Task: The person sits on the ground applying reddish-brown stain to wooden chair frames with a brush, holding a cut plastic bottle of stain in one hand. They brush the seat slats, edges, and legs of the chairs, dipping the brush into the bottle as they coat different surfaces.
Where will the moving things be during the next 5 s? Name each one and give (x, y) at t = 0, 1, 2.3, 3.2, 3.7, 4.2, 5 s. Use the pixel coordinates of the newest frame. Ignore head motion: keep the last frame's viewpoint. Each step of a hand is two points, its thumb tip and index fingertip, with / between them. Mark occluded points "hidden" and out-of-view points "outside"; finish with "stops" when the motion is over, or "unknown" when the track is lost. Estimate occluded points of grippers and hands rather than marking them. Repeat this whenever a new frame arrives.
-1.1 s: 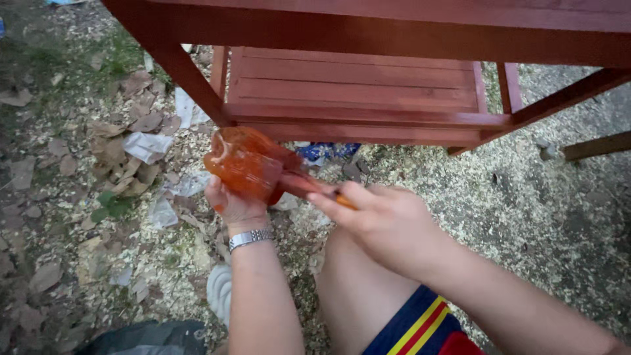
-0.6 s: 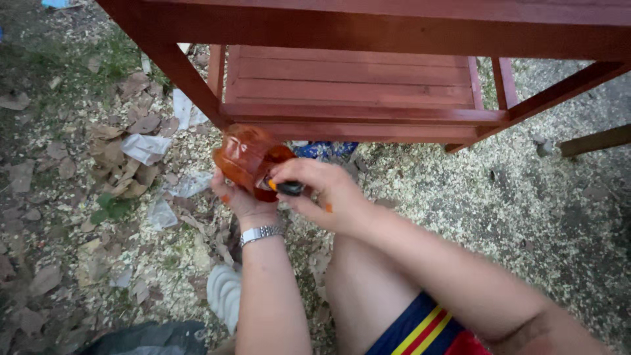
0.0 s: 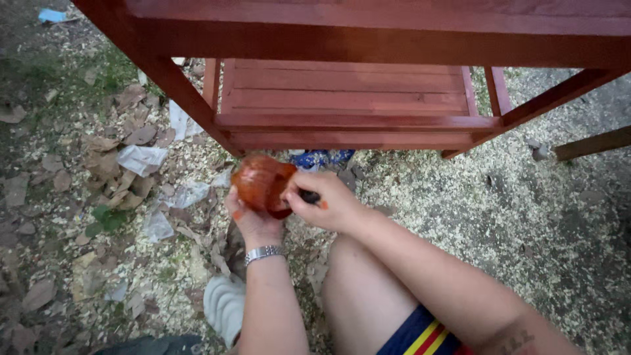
cut plastic bottle of stain: (262, 184) (229, 199) (287, 180) (299, 177) (301, 180) (305, 181) (307, 180)
paintbrush: (299, 195) (338, 158) (410, 152) (422, 164) (420, 164) (464, 171) (447, 168)
left hand: (232, 187)/(253, 162) (195, 216)/(211, 188) (255, 184)/(269, 164) (268, 178)/(281, 158) (272, 180)/(284, 164) (274, 181)/(287, 161) (280, 180)/(290, 163)
right hand: (290, 198)/(289, 196) (338, 168)/(338, 165) (409, 159)/(407, 158) (426, 171)/(424, 170) (413, 170)/(410, 171) (460, 178)/(460, 176) (441, 169)/(453, 174)

